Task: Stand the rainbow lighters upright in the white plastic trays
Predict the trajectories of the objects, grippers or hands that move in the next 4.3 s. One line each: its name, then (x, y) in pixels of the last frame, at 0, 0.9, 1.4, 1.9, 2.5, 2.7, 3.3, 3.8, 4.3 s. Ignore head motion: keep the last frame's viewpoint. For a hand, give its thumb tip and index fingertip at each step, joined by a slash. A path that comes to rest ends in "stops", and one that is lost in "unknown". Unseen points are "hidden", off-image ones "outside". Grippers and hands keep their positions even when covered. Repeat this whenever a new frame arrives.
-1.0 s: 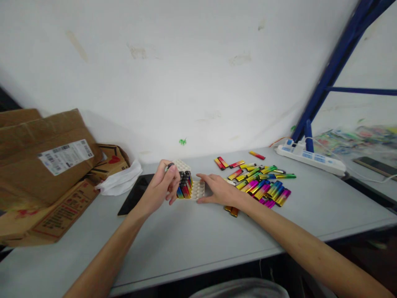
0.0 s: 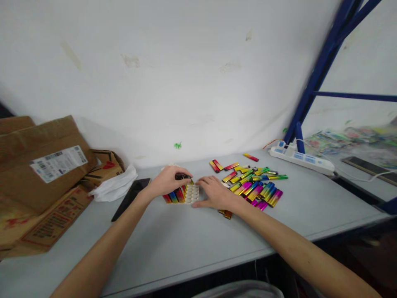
gold rainbow lighter: hidden hidden hidden (231, 166) (208, 172) (197, 184) (184, 195) (182, 198) (179, 195)
left hand: (191, 180)/(193, 179) (192, 177)/(192, 178) (193, 179)/(193, 181) (185, 198)/(185, 173) (183, 191)/(184, 167) (176, 175)/(177, 169) (201, 198)/(196, 194) (189, 186)/(186, 203) (187, 180)/(190, 191)
right hand: (192, 209)/(195, 187) (192, 209)/(195, 187) (193, 209)/(196, 188) (224, 166)/(223, 163) (214, 177)/(213, 175) (206, 179)/(207, 179) (207, 168)/(204, 171) (202, 182)/(201, 181) (197, 194)/(199, 182)

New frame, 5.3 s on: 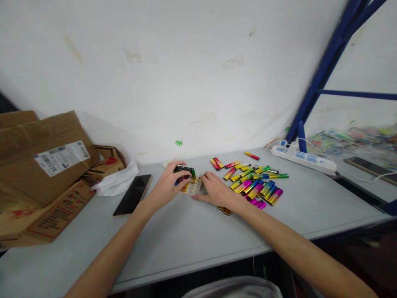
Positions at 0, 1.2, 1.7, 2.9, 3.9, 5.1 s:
gold rainbow lighter: (185, 184) (190, 177) (190, 177) (190, 177) (190, 177) hidden
blue and gold lighter: hidden hidden hidden (246, 171) (234, 170) (189, 187)
left hand: (189, 178)/(191, 177) (186, 189)/(182, 166) (187, 188)/(183, 166) (183, 177)/(179, 157) (179, 175)/(181, 171) (192, 181)/(191, 194)
right hand: (193, 198)/(199, 184) (235, 161)/(235, 157) (252, 167)/(248, 164) (240, 177)/(250, 176) (233, 162)/(234, 163) (209, 173)/(209, 176)

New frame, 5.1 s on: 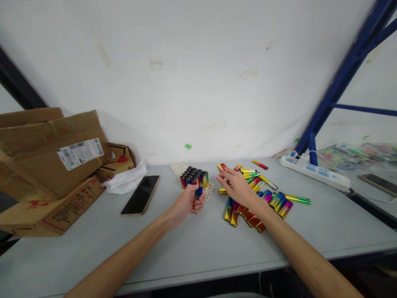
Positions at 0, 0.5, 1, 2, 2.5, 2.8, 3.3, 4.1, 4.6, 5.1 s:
blue and gold lighter: (199, 191) (192, 185) (197, 186) (201, 185) (203, 184) (203, 184) (203, 184) hidden hidden hidden
green and gold lighter: hidden hidden hidden hidden hidden (235, 185) (226, 180) (201, 195) (194, 193) (194, 191)
left hand: (202, 186)/(200, 199) (197, 176)/(197, 182) (199, 180)/(198, 176) (201, 185)/(203, 180) (199, 194)/(199, 173) (196, 194)/(198, 175) (193, 182)/(194, 172) (205, 199)/(200, 194) (199, 183)/(197, 198) (197, 185)/(195, 196)
right hand: (218, 178)/(218, 181) (204, 200)/(209, 179) (206, 204)/(208, 176) (206, 204)/(205, 178) (229, 178)/(229, 175) (235, 191)/(232, 186) (227, 180)/(225, 177) (217, 182)/(215, 178) (215, 188)/(214, 189) (216, 189)/(215, 189)

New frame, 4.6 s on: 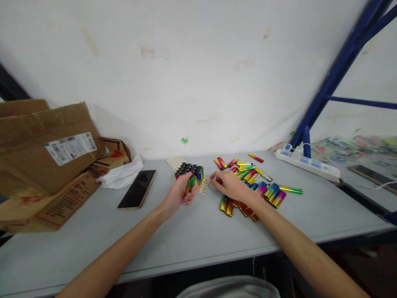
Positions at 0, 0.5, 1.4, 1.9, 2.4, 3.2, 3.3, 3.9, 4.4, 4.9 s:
green and gold lighter: (190, 185) (190, 184) (194, 180) (194, 180) (196, 179) (196, 179) (196, 179) (196, 179) (196, 179) hidden
magenta and gold lighter: (230, 207) (230, 207) (230, 207) (230, 207) (230, 207) (230, 207) (230, 207) (228, 203) (222, 196) (205, 181)
left hand: (195, 176)/(193, 190) (193, 178)/(191, 189) (197, 180)/(198, 176) (198, 181)/(198, 178) (196, 185)/(201, 168) (192, 188)/(197, 166) (194, 187)/(198, 167) (231, 216)/(233, 197) (221, 193)/(225, 192) (204, 178)/(204, 184)
right hand: (212, 181)/(210, 182) (212, 182)/(211, 182) (211, 184)/(209, 178) (214, 180)/(212, 177) (225, 177)/(225, 174) (237, 176)/(233, 173) (239, 176)/(237, 175) (245, 222)/(238, 197) (242, 206)/(236, 188) (214, 166)/(215, 170)

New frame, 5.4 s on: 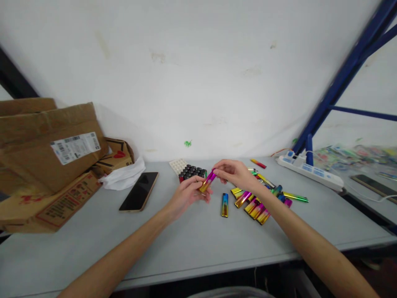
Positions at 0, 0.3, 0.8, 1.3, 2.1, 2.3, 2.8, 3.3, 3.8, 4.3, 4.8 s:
white plastic tray holding lighters: (195, 182) (195, 182) (195, 182) (195, 182) (200, 186) (200, 186) (201, 185) (201, 185) (200, 186) stops
magenta and gold lighter: (207, 182) (203, 188) (197, 188) (196, 189) (193, 180) (196, 182) stops
left hand: (205, 181)/(206, 184) (208, 183)/(210, 186) (210, 184)/(200, 197) (202, 186)/(195, 197) (199, 172)/(196, 176) (201, 177)/(202, 178) (200, 188)/(201, 184) (198, 188)/(200, 185) (199, 185)/(205, 180) (201, 187)/(195, 167) (198, 189)/(198, 168)
right hand: (213, 174)/(212, 174) (216, 168)/(215, 174) (221, 169)/(224, 179) (214, 177)/(218, 184) (201, 198)/(206, 179) (201, 198)/(206, 179) (201, 198)/(206, 181) (201, 198)/(206, 180) (208, 187)/(208, 178) (241, 156)/(241, 163) (236, 160)/(237, 169)

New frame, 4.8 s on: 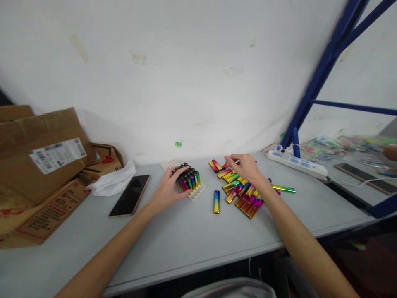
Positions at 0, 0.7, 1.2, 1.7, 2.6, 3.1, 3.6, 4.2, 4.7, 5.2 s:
green and gold lighter: hidden (225, 177) (203, 185) (194, 188) (188, 190) (187, 189) (187, 185) (198, 180) stops
left hand: (190, 189)/(188, 169) (189, 183)/(186, 166) (205, 193)/(203, 188) (200, 195)/(195, 191) (193, 183)/(191, 194) (193, 181)/(190, 194) (195, 177)/(192, 181) (203, 176)/(203, 174) (201, 175)/(201, 175) (203, 178)/(204, 178)
right hand: (225, 158)/(228, 167) (227, 182)/(224, 180) (203, 188)/(206, 182) (216, 161)/(213, 167) (210, 168)/(212, 176) (207, 181)/(209, 185) (187, 202)/(202, 186) (199, 203)/(201, 181) (213, 181)/(213, 170) (226, 171)/(228, 170)

